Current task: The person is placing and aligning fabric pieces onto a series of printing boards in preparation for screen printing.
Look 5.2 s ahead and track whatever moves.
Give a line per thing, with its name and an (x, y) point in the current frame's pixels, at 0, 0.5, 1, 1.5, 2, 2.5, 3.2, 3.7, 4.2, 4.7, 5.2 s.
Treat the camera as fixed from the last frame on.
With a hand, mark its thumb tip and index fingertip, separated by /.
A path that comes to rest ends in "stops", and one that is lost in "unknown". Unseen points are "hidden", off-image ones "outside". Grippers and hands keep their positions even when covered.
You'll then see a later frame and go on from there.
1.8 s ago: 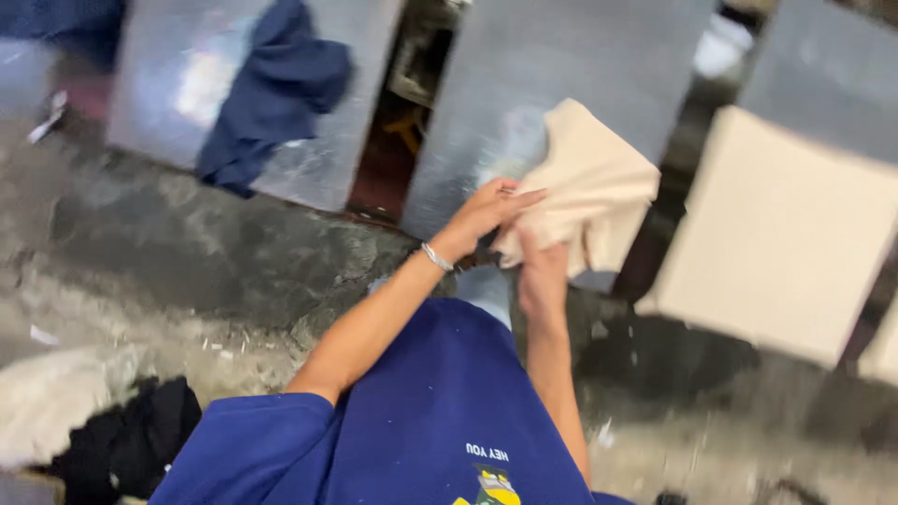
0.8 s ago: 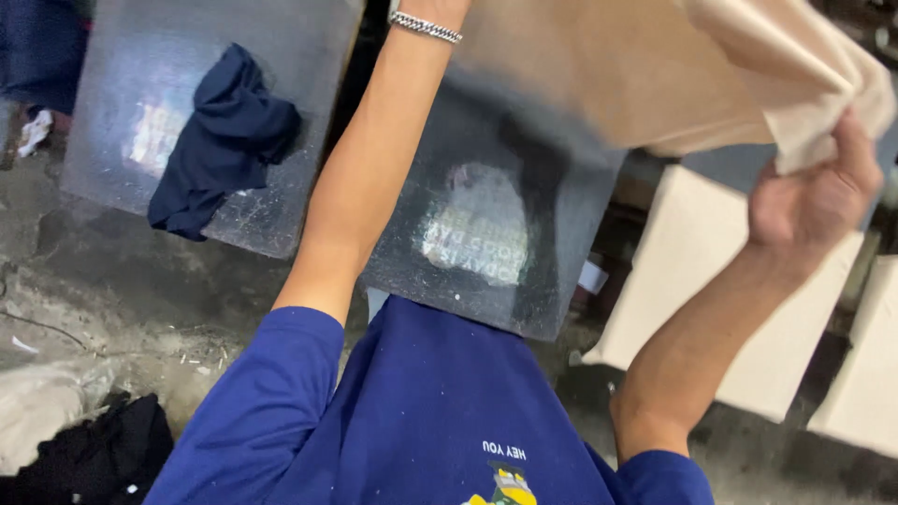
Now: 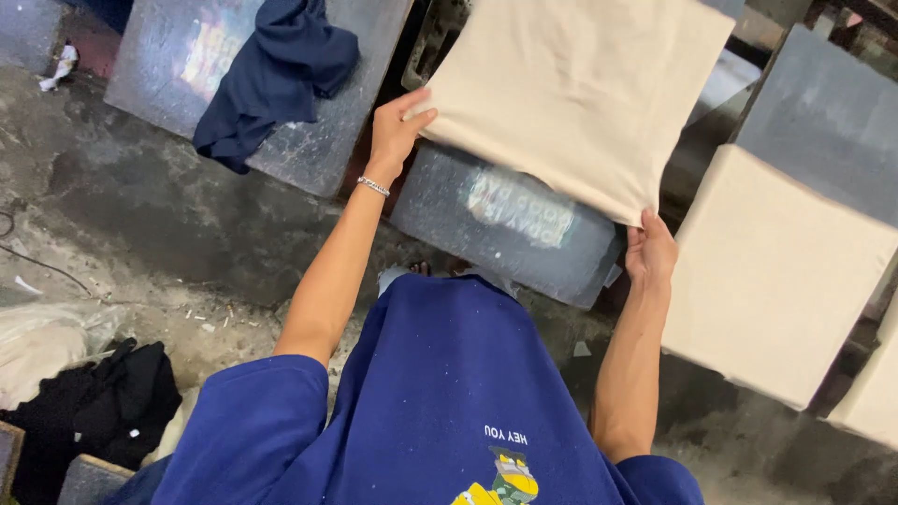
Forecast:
beige fabric piece: (575, 91) (524, 185) (523, 199) (538, 166) stops
navy fabric piece: (278, 77) (278, 77) (278, 77) (278, 77) (278, 77) (321, 73) (264, 99) (237, 140) (262, 41) outside outside
left hand: (435, 112)/(429, 89) (389, 200)/(386, 185) (386, 228)/(382, 212) (444, 62)/(464, 82) (467, 10)/(462, 24) (274, 41)/(264, 31) (107, 41)/(161, 80) outside/(25, 7) outside unknown
right hand: (645, 210)/(645, 206) (616, 298)/(615, 294) (594, 316)/(594, 311) (660, 184)/(633, 188) (685, 135)/(677, 144) (542, 135)/(553, 130) (99, 71)/(124, 78) (157, 129)/(160, 130) outside outside outside

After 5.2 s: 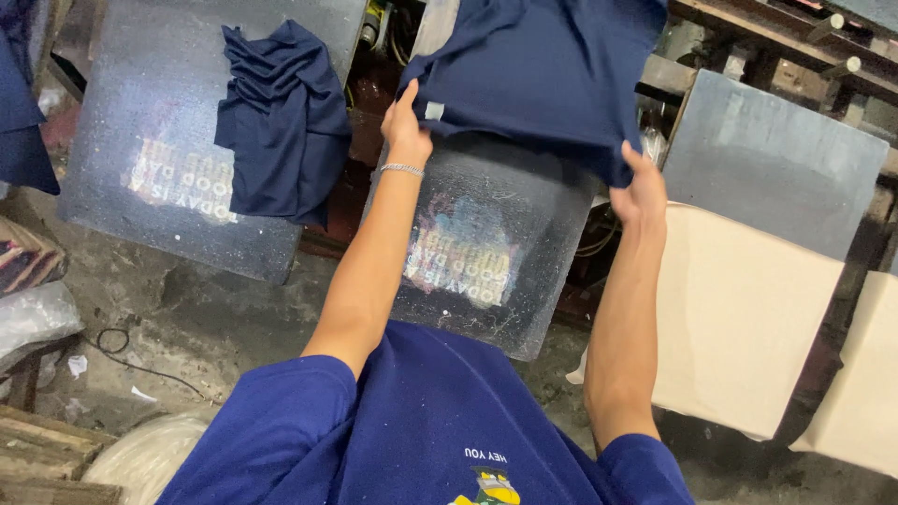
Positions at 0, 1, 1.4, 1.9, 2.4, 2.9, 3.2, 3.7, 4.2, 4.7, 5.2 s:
navy fabric piece: (540, 77) (476, 233) (470, 258) (485, 232) (485, 213) (480, 208) (482, 207) (474, 217) (474, 221) (472, 233) (472, 233)
navy fabric piece: (285, 123) (285, 123) (285, 123) (285, 123) (285, 123) (285, 123) (285, 123) (285, 123) (285, 123) (292, 120) (227, 155)
left hand: (417, 83)/(408, 89) (328, 273)/(320, 249) (323, 308)/(317, 286) (435, 236)/(433, 225) (386, 100)/(381, 107) (368, 83)/(363, 90) (351, 88)/(349, 93) (374, 87)/(367, 96) (364, 97)/(366, 84) (250, 73)/(223, 70) (123, 183)/(134, 182)
right hand: (622, 144)/(623, 133) (570, 347)/(565, 348) (556, 365)/(554, 364) (577, 274)/(581, 267) (635, 170)/(626, 175) (659, 166)/(648, 185) (676, 181)/(664, 205) (636, 165)/(629, 187) (624, 164)/(607, 178) (425, 202)/(425, 200) (157, 190)/(148, 177)

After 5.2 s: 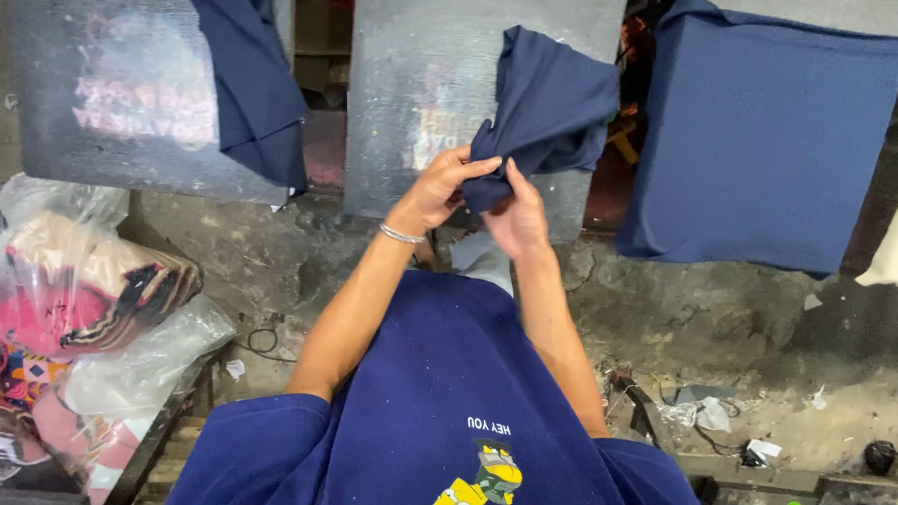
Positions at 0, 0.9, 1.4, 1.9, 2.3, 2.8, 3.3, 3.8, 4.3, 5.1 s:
navy fabric piece: (544, 112) (549, 195) outside outside outside (474, 126) (462, 176) (487, 117) (488, 103) (499, 131)
left hand: (497, 159)/(498, 156) (423, 155)/(455, 135) outside outside (379, 41)/(341, 8) (351, 167)/(333, 132) (346, 234)/(328, 198) (350, 138)/(354, 131) outside outside
right hand: (519, 160)/(491, 151) (592, 280)/(614, 244) outside outside (646, 102)/(644, 101) (619, 212)/(613, 219) (604, 261)/(598, 267) (623, 180)/(607, 182) (642, 17)/(639, 23) (660, 17)/(642, 38)

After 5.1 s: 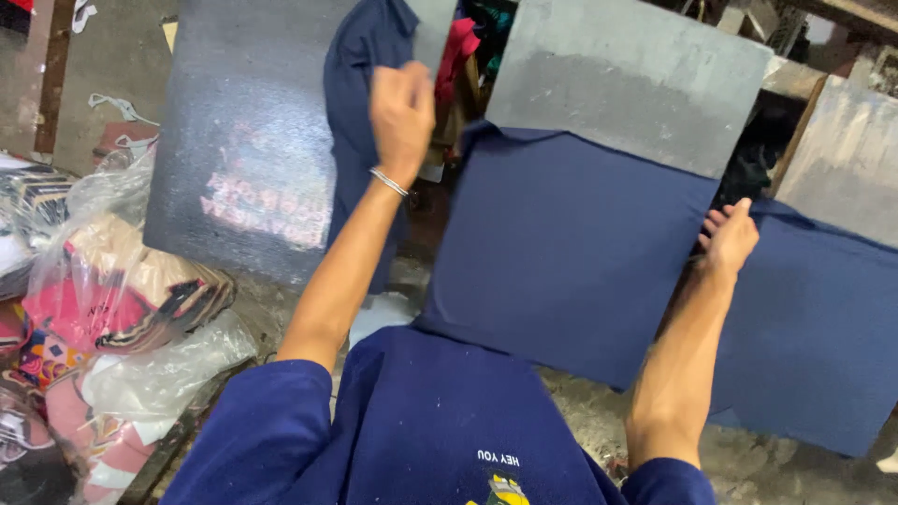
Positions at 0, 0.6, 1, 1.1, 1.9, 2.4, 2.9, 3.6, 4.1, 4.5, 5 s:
navy fabric piece: (362, 119) (410, 143) (407, 187) (396, 193) (379, 279) (393, 133) (397, 20) (363, 76) (335, 136) (311, 192) (317, 187)
left hand: (419, 80)/(419, 66) (267, 135)/(273, 131) (250, 227)/(256, 216) (223, 221)/(242, 209) (218, 179)/(267, 202) outside outside (140, 101)/(129, 75) (129, 190)/(117, 166) (104, 245)/(95, 220) (132, 253)/(129, 231)
right hand: (745, 200)/(721, 206) (311, 239)/(306, 235) (280, 232)/(300, 216) (282, 244)/(304, 226) (275, 383)/(298, 362) (409, 146)/(419, 125) (439, 44)/(454, 31) (393, 197)/(406, 182) (416, 267)/(419, 269) (395, 315)/(395, 318) (402, 312)/(402, 312)

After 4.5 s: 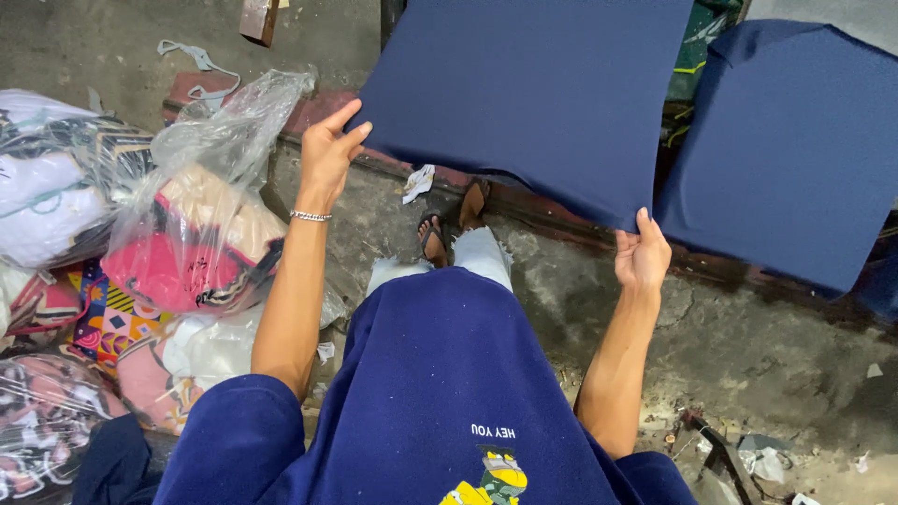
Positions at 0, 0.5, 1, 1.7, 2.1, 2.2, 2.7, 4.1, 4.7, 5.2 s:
navy fabric piece: (522, 95) (519, 92) (541, 37) (529, 16) (530, 22) (530, 22) (530, 22) hidden hidden hidden
navy fabric piece: (119, 463) (119, 463) (119, 463) (119, 463) (119, 463) (119, 463) (119, 463) outside outside outside
left hand: (370, 127)/(357, 101) (375, 146)/(365, 124) outside outside outside outside (422, 198)/(413, 170) outside outside unknown
right hand: (644, 208)/(640, 212) (624, 215)/(617, 217) (677, 52)/(645, 59) outside outside outside (424, 179)/(418, 132) outside outside unknown

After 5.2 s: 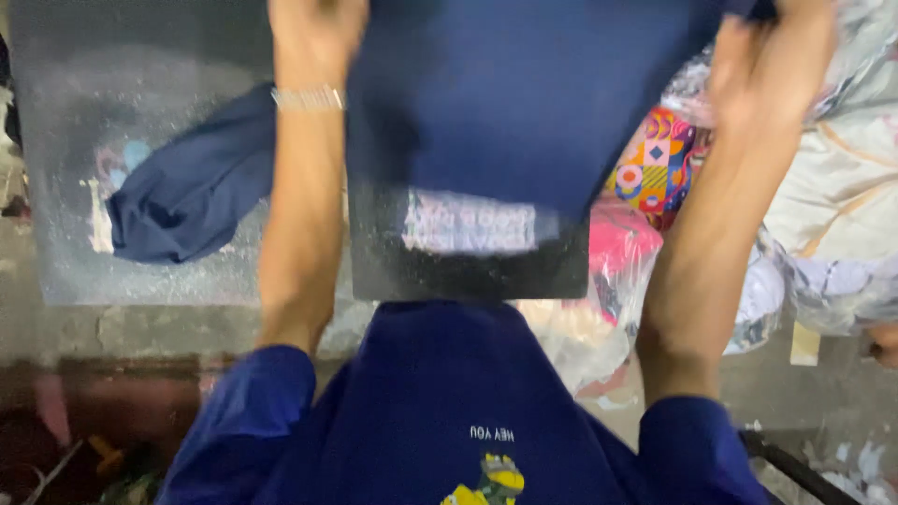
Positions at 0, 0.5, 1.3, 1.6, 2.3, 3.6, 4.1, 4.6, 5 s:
navy fabric piece: (544, 156) (518, 17) (468, 163) (467, 195) (471, 227) (473, 182) (479, 179) (466, 184) (466, 184)

